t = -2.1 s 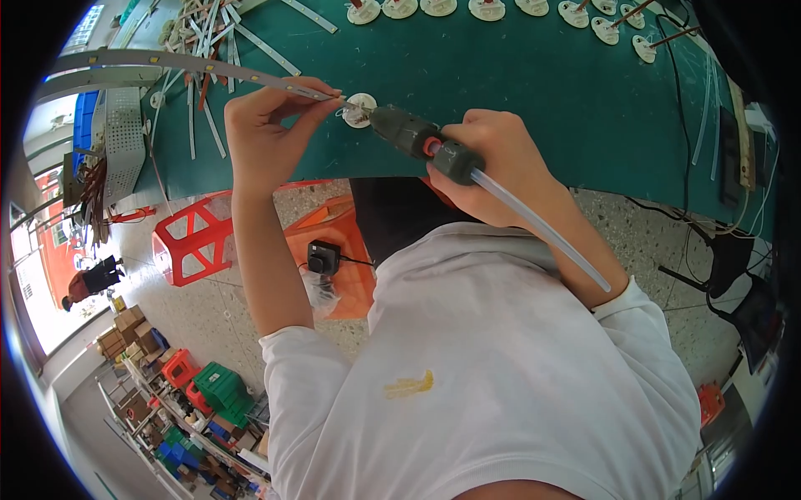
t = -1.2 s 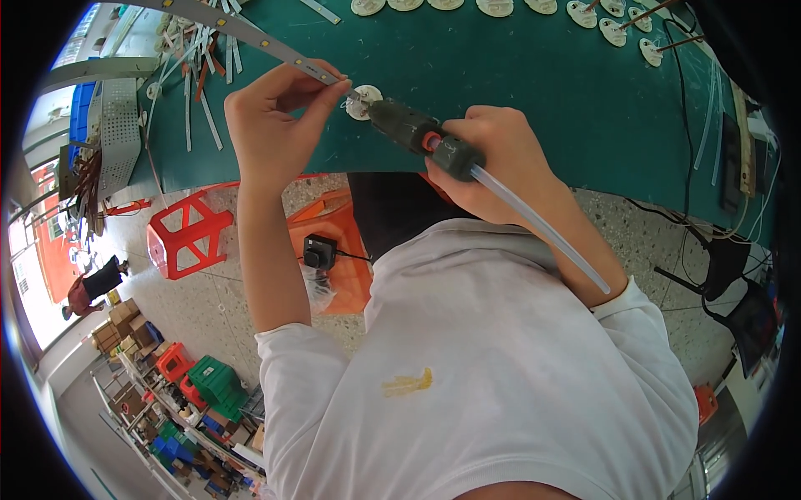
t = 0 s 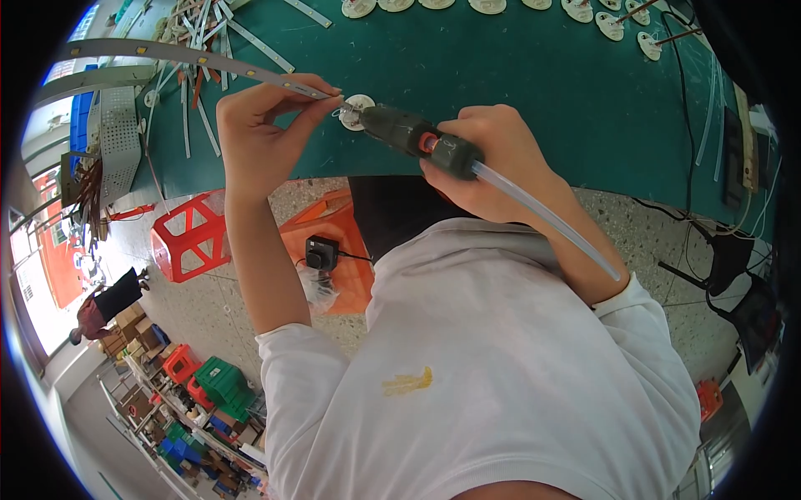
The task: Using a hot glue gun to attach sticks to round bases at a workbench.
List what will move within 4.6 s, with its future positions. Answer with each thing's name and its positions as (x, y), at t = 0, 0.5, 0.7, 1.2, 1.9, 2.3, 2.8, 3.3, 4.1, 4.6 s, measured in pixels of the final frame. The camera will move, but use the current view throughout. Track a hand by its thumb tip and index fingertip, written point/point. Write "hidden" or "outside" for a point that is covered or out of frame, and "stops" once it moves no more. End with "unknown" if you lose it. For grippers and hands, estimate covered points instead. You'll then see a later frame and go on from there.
dark green hot glue gun: (419, 139) (422, 138) (422, 138) (424, 138) (418, 136) (420, 124) (436, 141) (479, 127) (481, 118) (494, 119)
LED strip with round white base: (213, 61) (196, 79) (194, 74) (177, 70) (196, 52) (219, 32) (191, 37) outside hidden hidden
left hand: (328, 100)/(330, 85) (320, 104)/(323, 91) (323, 104)/(325, 90) (311, 97)/(308, 83) (307, 64)/(293, 60) (319, 57)/(305, 56) (313, 64)/(301, 60) outside (231, 48)/(223, 34) (156, 142)/(148, 144)
right hand: (431, 170)/(452, 164) (435, 171)/(453, 164) (435, 173)/(453, 165) (437, 173)/(454, 164) (433, 166)/(452, 161) (430, 158)/(448, 156) (454, 166)/(466, 154) (479, 154)/(482, 146) (473, 151)/(485, 144) (485, 153)/(482, 141)

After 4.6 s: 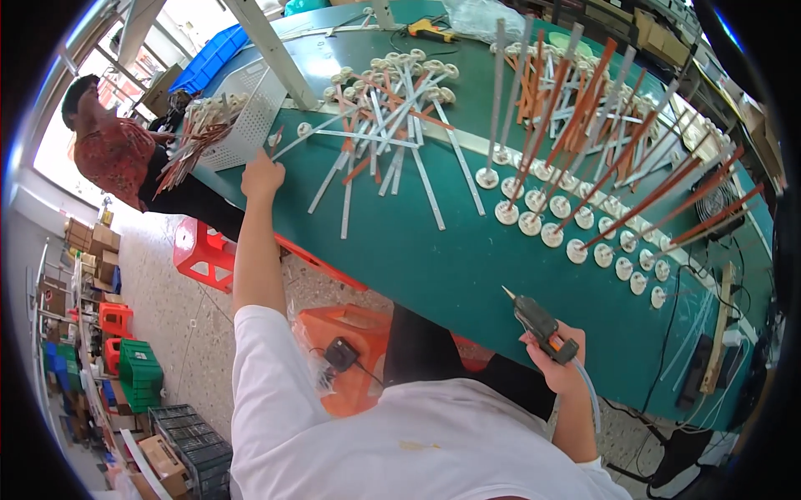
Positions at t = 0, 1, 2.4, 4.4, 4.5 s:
dark green hot glue gun: (542, 329) (545, 328) (542, 325) (519, 322) (512, 323)
LED strip with round white base: (363, 136) (350, 136) (364, 118) (424, 198) (419, 189)
left hand: (277, 166)/(267, 159) (302, 143)/(296, 137) (330, 138)/(325, 139) (441, 214)/(421, 179) (445, 216)/(445, 199)
right hand: (528, 347)/(529, 339) (530, 346)/(530, 336) (530, 342)/(531, 333) (511, 340)/(519, 335) (506, 341)/(515, 336)

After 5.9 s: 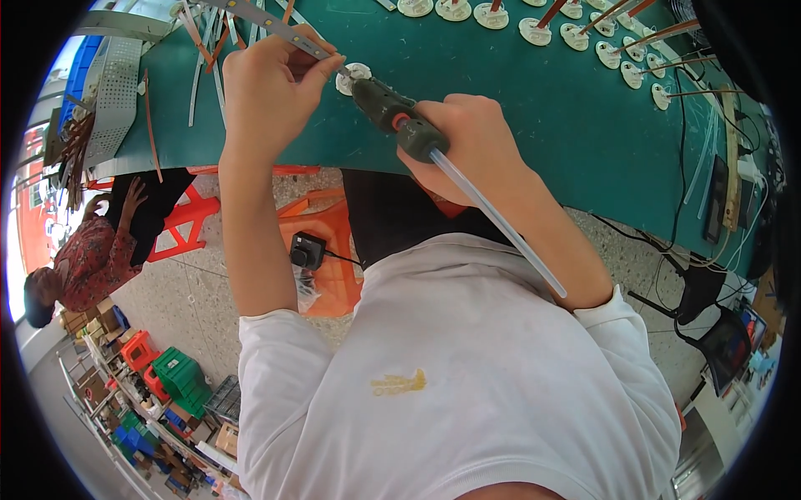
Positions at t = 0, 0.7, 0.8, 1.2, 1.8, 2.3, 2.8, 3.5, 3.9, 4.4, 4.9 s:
LED strip with round white base: (260, 18) (270, 20) (272, 22) (278, 21) (282, 12) (248, 11) (250, 12) (230, 11) outside (232, 9) (314, 27)
left hand: (333, 59)/(326, 48) (333, 58)/(326, 47) (333, 58)/(327, 47) (332, 58)/(324, 48) (341, 53)/(342, 43) (334, 52)/(332, 47) (338, 51)/(334, 45) (326, 62)/(326, 42) (329, 63)/(346, 42) (333, 51)/(328, 42) (344, 48)/(335, 37)

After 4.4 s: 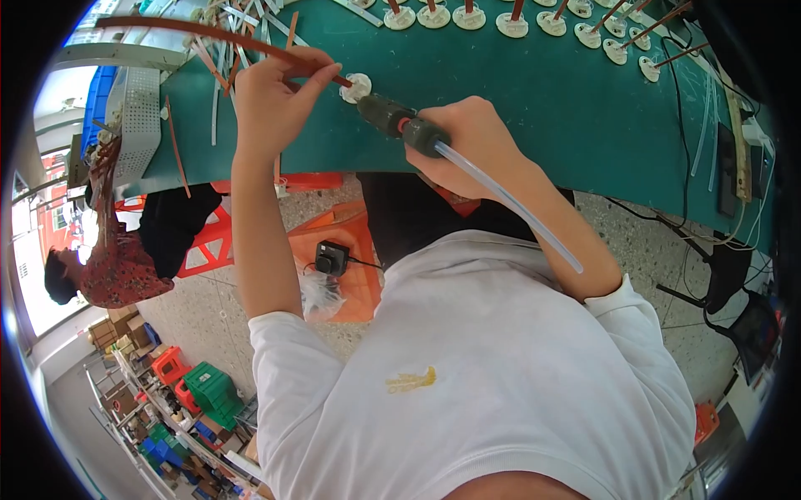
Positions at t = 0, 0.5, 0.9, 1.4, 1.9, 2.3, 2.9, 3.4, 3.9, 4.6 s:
dark green hot glue gun: (400, 124) (404, 115) (402, 113) (408, 111) (402, 114) (406, 120) (574, 105) (711, 203) (696, 206) (475, 126)
LED strip with round white base: (238, 39) (307, 53) (309, 55) (301, 48) (264, 25) (248, 14) (201, 9) (682, 12) (712, 63) (728, 77)
left hand: (330, 68)/(326, 60) (341, 64)/(332, 55) (342, 65)/(334, 56) (341, 65)/(332, 59) (345, 66)/(336, 65) (344, 65)/(335, 65) (322, 34)/(317, 33) (655, 78)/(649, 70) (669, 95)/(666, 82) (525, 300)/(494, 296)
right hand: (416, 149)/(429, 146) (413, 138)/(427, 138) (408, 138)/(426, 136) (410, 135)/(428, 133) (410, 136)/(423, 135) (415, 139)/(428, 137) (556, 132)/(556, 129) (695, 235)/(684, 195) (683, 234)/(682, 177) (492, 154)/(501, 129)

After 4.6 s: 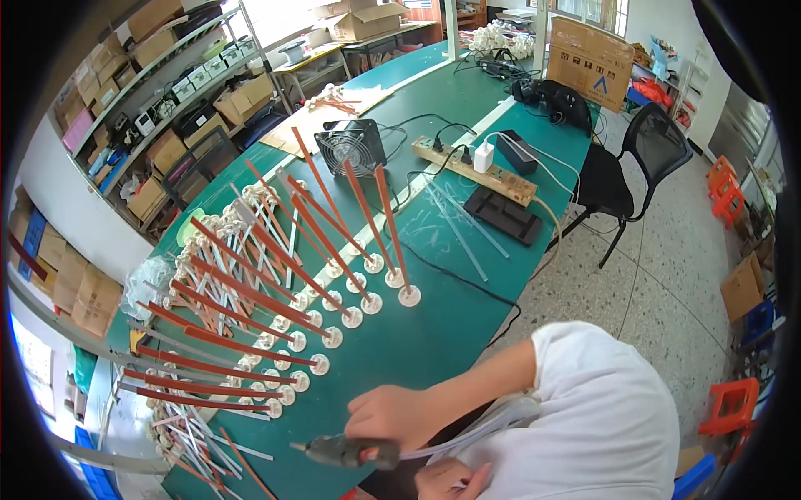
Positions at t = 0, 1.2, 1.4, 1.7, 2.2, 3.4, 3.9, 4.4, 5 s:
dark green hot glue gun: (350, 451) (324, 446) (324, 446) (324, 446) (324, 446) (324, 446) (344, 427) stops
left hand: (487, 470)/(472, 484) (440, 488)/(422, 484) (448, 487)/(432, 476) outside/(460, 477) (482, 464)/(466, 466) (449, 496)/(436, 487) outside outside outside
right hand: (371, 453)/(361, 441) outside outside outside (396, 499)/(377, 494) (365, 415)/(327, 412) (386, 407)/(355, 400) (390, 408)/(358, 396) (396, 404)/(362, 394)

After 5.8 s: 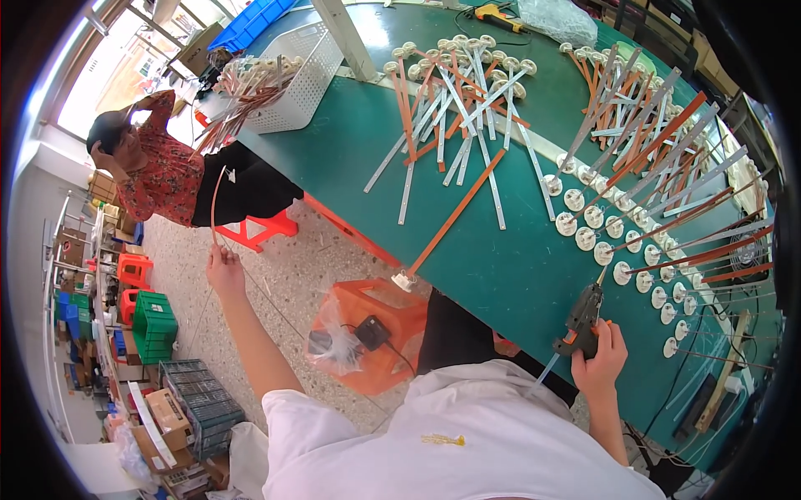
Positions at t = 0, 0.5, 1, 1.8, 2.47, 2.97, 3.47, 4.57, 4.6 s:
orange-backed strip with round white base: (457, 212) (457, 212) (457, 212) (457, 212) (457, 212) (457, 212) (448, 210) (451, 231) (461, 227)
left hand: (212, 244)/(217, 245) (212, 247)/(217, 249) (210, 246)/(216, 248) (356, 166)/(357, 180) (397, 164)/(394, 175) (395, 227)/(391, 218) (405, 281)/(390, 256) (483, 294)/(472, 277) (492, 295)/(479, 277)

